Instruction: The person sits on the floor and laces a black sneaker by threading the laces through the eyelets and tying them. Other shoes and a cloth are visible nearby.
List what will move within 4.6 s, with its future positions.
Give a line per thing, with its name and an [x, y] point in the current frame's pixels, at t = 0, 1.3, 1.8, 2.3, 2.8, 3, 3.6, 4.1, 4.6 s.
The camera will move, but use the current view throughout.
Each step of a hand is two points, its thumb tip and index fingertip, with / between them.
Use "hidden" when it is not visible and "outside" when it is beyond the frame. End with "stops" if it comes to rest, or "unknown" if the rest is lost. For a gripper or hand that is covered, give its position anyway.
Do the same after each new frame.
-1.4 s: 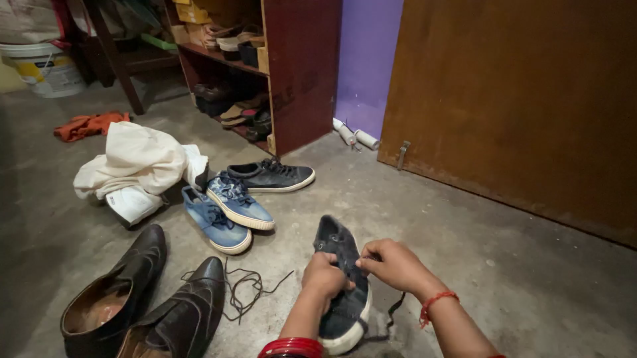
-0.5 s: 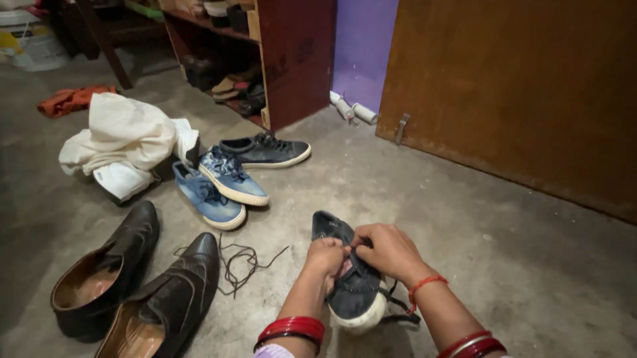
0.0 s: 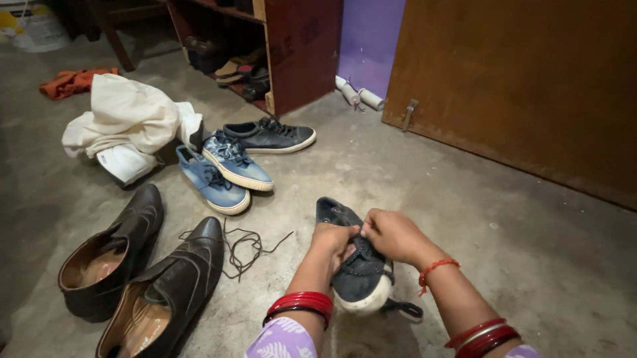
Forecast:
black sneaker with white sole: [355, 259] [321, 105] [314, 108] [314, 152] [310, 176] [308, 169] [316, 176] [313, 160] [315, 148]
black speckled shoelace: [366, 253] [372, 130] [344, 103] [342, 122] [365, 119] [326, 164] [336, 169] [332, 151] [335, 146]
left hand: [358, 226]/[356, 230] [324, 67]/[327, 67] [318, 74]/[293, 70] [329, 118]/[323, 126] [323, 153]/[318, 147] [320, 157]/[314, 144] [339, 150]/[327, 136] [321, 122]/[317, 119] [323, 107]/[322, 114]
right hand: [363, 229]/[369, 227] [353, 97]/[348, 86] [331, 58]/[329, 57] [336, 84]/[341, 83] [413, 103]/[414, 100] [386, 133]/[387, 135] [339, 143]/[345, 141] [333, 112]/[340, 112] [322, 101]/[326, 96]

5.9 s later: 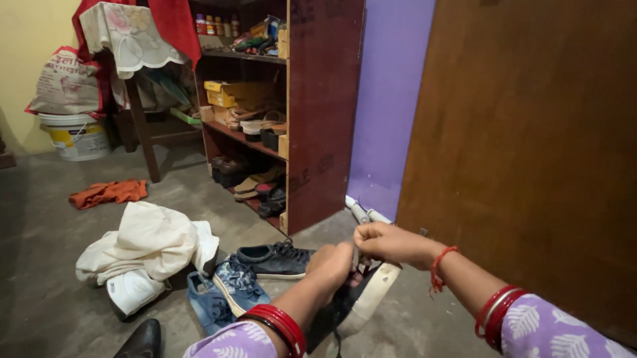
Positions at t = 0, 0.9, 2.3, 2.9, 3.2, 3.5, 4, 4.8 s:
black sneaker with white sole: [350, 300] [345, 318] [350, 272] [348, 279] [342, 289] [342, 302] [340, 289] [355, 292]
black speckled shoelace: [355, 259] [347, 299] [363, 269] [354, 275] [349, 286] [336, 250] [350, 292] [359, 298]
left hand: [345, 248]/[356, 271] [351, 273]/[349, 289] [349, 222]/[353, 233] [353, 256]/[341, 261] [336, 242]/[333, 245] [308, 195]/[321, 209] [346, 261]/[312, 242] [327, 280]/[324, 266]
right hand: [358, 248]/[368, 252] [386, 252]/[384, 238] [375, 244]/[367, 224] [362, 249]/[351, 229] [360, 255]/[349, 235] [364, 267]/[350, 252] [357, 250]/[347, 236] [369, 254]/[359, 240]

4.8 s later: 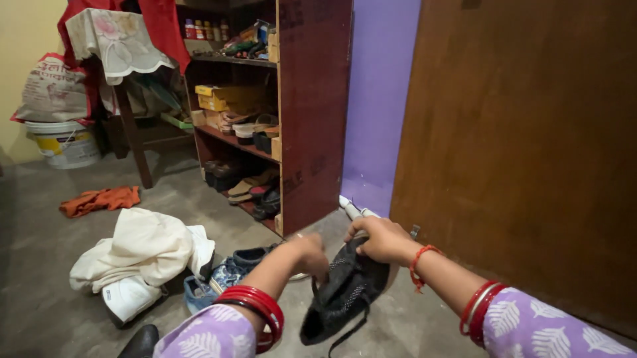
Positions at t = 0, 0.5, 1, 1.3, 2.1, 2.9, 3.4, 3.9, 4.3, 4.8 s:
black sneaker with white sole: [346, 290] [332, 293] [363, 299] [348, 285] [362, 326] [352, 330] [349, 313] [353, 290] [352, 287] [349, 294]
black speckled shoelace: [350, 296] [345, 304] [320, 295] [331, 282] [317, 305] [370, 343] [355, 323] [336, 316] [345, 315] [346, 306]
left hand: [319, 280]/[316, 266] [332, 253]/[318, 247] [303, 201]/[304, 226] [326, 241]/[318, 258] [321, 251]/[308, 246] [370, 321]/[359, 309] [353, 308]/[350, 279] [338, 276]/[349, 248] [359, 269]/[374, 254] [345, 276]/[351, 263]
right hand: [359, 253]/[349, 239] [346, 250]/[334, 236] [369, 260]/[355, 249] [362, 247]/[352, 235] [361, 280]/[349, 278] [362, 265]/[353, 264] [369, 277]/[362, 277] [359, 270]/[361, 275] [377, 269]/[381, 269] [357, 275]/[356, 277]

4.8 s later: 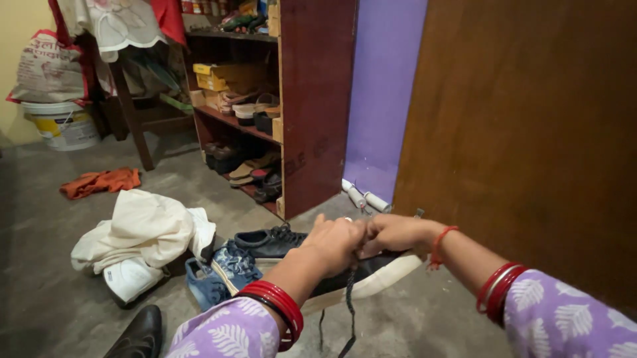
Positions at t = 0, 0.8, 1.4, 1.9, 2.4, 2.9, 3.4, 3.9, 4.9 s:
black sneaker with white sole: [353, 274] [358, 248] [335, 235] [332, 221] [347, 219] [363, 262] [365, 265] [360, 262] [359, 254]
black speckled shoelace: [350, 286] [351, 251] [339, 255] [327, 263] [339, 268] [327, 275] [332, 281] [326, 278] [353, 237]
left hand: [350, 257]/[355, 244] [353, 283]/[350, 225] [339, 200]/[329, 235] [328, 219]/[317, 229] [337, 223]/[337, 234] [341, 234]/[328, 238] [348, 239]/[334, 243] [338, 236]/[325, 239] [330, 230]/[323, 233]
right hand: [362, 256]/[360, 258] [368, 226]/[365, 220] [348, 222]/[349, 197] [342, 226]/[341, 225] [349, 229]/[360, 236] [349, 232]/[354, 231] [360, 252]/[360, 246] [353, 251]/[357, 243] [370, 229]/[377, 221]

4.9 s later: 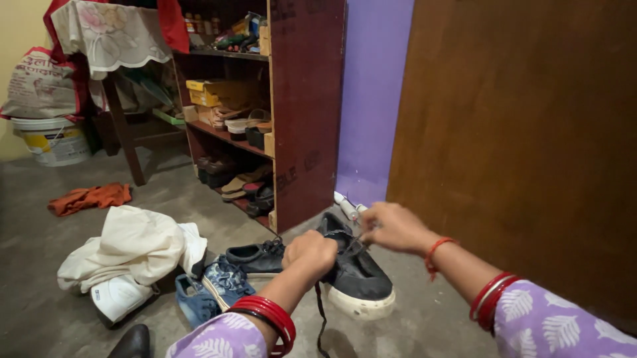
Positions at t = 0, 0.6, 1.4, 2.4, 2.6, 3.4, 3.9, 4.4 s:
black sneaker with white sole: [353, 268] [353, 269] [353, 267] [354, 265] [356, 266] [346, 273] [335, 261] [332, 254]
black speckled shoelace: [346, 252] [330, 262] [324, 277] [334, 258] [354, 244] [336, 273] [336, 277] [331, 283]
left hand: [324, 244]/[317, 247] [323, 240]/[319, 247] [323, 238]/[317, 244] [333, 238]/[317, 240] [330, 240]/[326, 249] [327, 246]/[316, 250] [335, 248]/[321, 243] [314, 223]/[324, 230]
right hand: [363, 243]/[370, 235] [346, 263]/[348, 255] [346, 259]/[344, 252] [347, 250]/[350, 246] [367, 222]/[367, 218] [334, 258]/[346, 261] [345, 246]/[353, 247] [353, 249]/[355, 246]

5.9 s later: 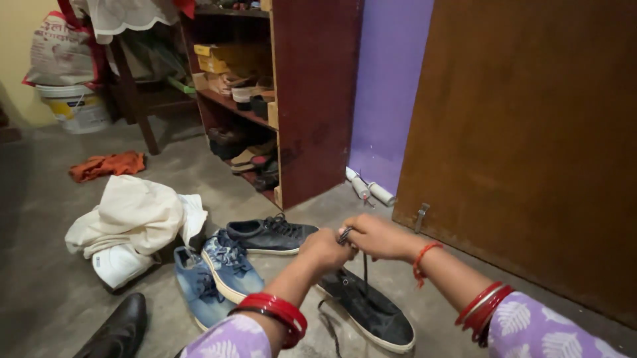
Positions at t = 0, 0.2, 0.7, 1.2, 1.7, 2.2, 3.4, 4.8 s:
black speckled shoelace: [350, 244] [349, 235] [325, 198] [304, 233] [277, 214] [243, 241] hidden hidden
left hand: [357, 249]/[345, 251] [347, 217]/[342, 238] [312, 195]/[307, 219] [302, 221]/[286, 218] [272, 222]/[259, 227] [192, 179]/[197, 196] [213, 263]/[215, 267] [281, 245]/[259, 230]
right hand: [343, 231]/[349, 245] [351, 251]/[356, 257] [337, 230]/[346, 243] [303, 223]/[303, 230] [298, 231]/[290, 222] [264, 279]/[277, 293] [237, 219]/[237, 215] [289, 243]/[290, 213]

